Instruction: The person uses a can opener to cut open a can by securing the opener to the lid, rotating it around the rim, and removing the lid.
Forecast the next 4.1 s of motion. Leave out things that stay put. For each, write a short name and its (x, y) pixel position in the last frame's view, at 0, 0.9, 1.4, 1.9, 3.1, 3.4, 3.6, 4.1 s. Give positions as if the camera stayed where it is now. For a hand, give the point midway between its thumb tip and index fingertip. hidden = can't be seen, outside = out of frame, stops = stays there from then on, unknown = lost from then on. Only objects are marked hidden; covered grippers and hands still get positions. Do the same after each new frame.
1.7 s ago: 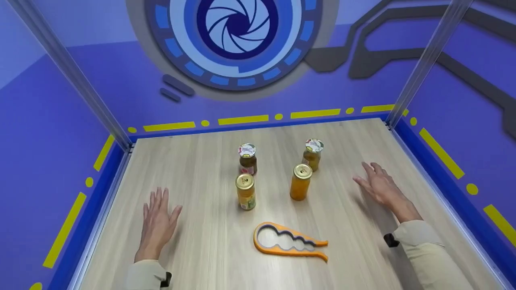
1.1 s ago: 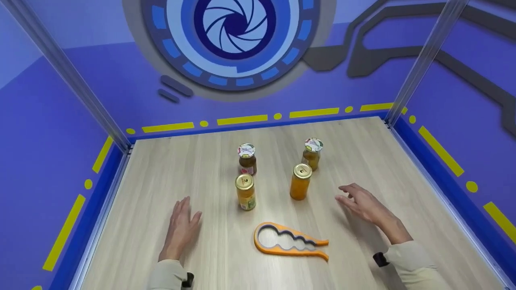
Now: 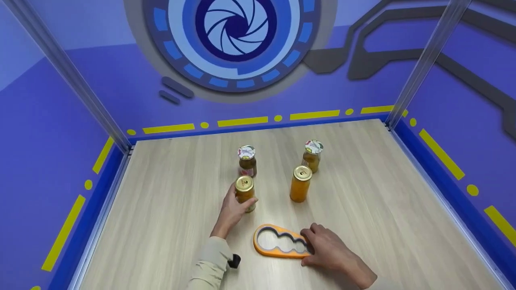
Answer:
orange jar opener: (285, 242) (289, 239) (291, 212) (284, 204) (270, 217) stops
tall jar of orange jam: (246, 196) (245, 197) (245, 205) (249, 211) (269, 230) stops
gold jar lid: (244, 184) (244, 186) (243, 193) (247, 199) (271, 217) stops
left hand: (249, 191) (251, 192) (250, 200) (255, 206) (280, 222) stops
right hand: (302, 251) (307, 251) (305, 227) (298, 217) (287, 227) (288, 227) (289, 228) (293, 234)

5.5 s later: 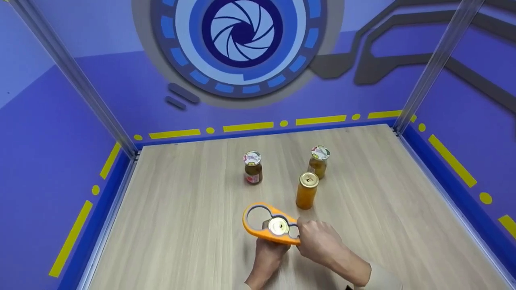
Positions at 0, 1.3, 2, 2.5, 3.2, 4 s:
left hand: (289, 233) (282, 230) (269, 231) (275, 230) (278, 226) (282, 227)
right hand: (303, 238) (298, 228) (296, 236) (295, 238) (290, 238) (295, 237)

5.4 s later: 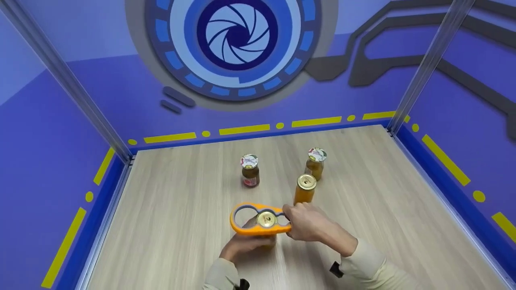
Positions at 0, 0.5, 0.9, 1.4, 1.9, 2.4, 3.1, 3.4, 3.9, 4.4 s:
orange jar opener: (265, 220) (264, 225) (264, 222) (278, 218) (285, 220) (287, 221) stops
tall jar of orange jam: (267, 234) (266, 238) (260, 239) (236, 232) (213, 212) (201, 196) (199, 190) stops
gold jar lid: (267, 218) (266, 222) (266, 221) (279, 218) (286, 219) (289, 221) stops
left hand: (275, 230) (274, 231) (267, 232) (246, 227) (221, 207) (208, 192) (204, 186) (205, 186) (202, 202) (226, 216)
right hand: (291, 227) (288, 228) (289, 228) (302, 228) (310, 229) (312, 231) (313, 233) stops

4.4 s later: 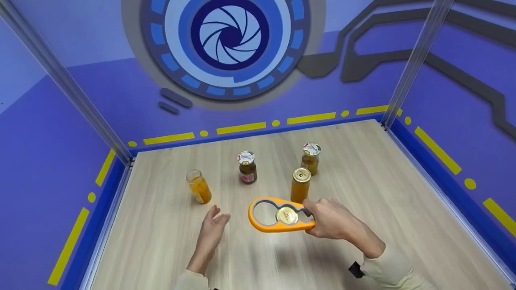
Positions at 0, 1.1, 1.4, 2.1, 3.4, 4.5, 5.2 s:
orange jar opener: (285, 216) (275, 234) (274, 239) (273, 242) (282, 233) (287, 231) (288, 231)
gold jar lid: (287, 215) (277, 234) (276, 238) (275, 241) (220, 234) (191, 212) (198, 213)
left hand: (224, 211) (271, 227) (276, 231) (278, 236) (220, 228) (197, 211) (203, 215)
right hand: (310, 224) (298, 240) (295, 244) (292, 247) (301, 239) (305, 237) (306, 238)

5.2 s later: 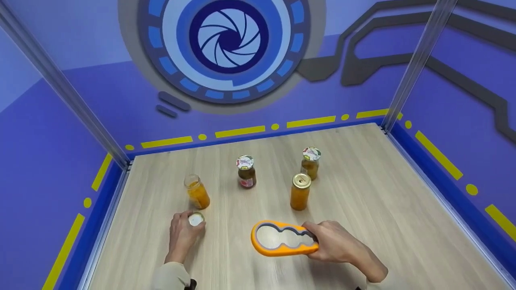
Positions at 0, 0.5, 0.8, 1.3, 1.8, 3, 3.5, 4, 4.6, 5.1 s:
orange jar opener: (288, 238) (288, 239) (288, 239) (289, 240) (290, 235) (297, 235) (300, 233) (298, 227) (291, 223) (284, 217)
dark jam jar with patterned lid: (246, 172) (246, 172) (246, 172) (246, 172) (246, 172) (246, 172) (246, 172) (246, 176) (247, 192) (254, 208)
left hand: (201, 220) (200, 223) (200, 224) (199, 222) (214, 206) (240, 173) (249, 170) (250, 173) (252, 189) (261, 206)
right hand: (306, 245) (306, 245) (305, 243) (304, 244) (304, 240) (312, 239) (316, 237) (313, 232) (306, 230) (299, 225)

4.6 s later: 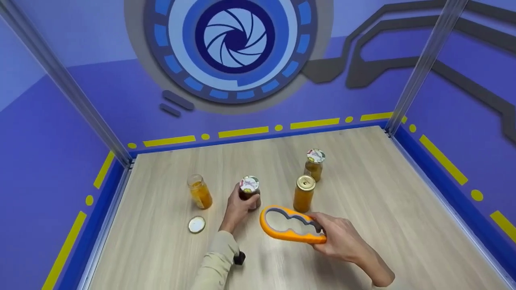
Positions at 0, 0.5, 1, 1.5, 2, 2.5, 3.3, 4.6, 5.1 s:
orange jar opener: (294, 226) (288, 219) (283, 218) (278, 221) (276, 223) stops
dark jam jar with patterned lid: (250, 193) (256, 210) (264, 222) (271, 231) (274, 232) (274, 232) (274, 234) hidden hidden
left hand: (255, 190) (264, 207) (270, 221) (280, 234) stops
right hand: (310, 233) (303, 227) (297, 225) (295, 226) (291, 229) (290, 221) (287, 221) (292, 232) (294, 231)

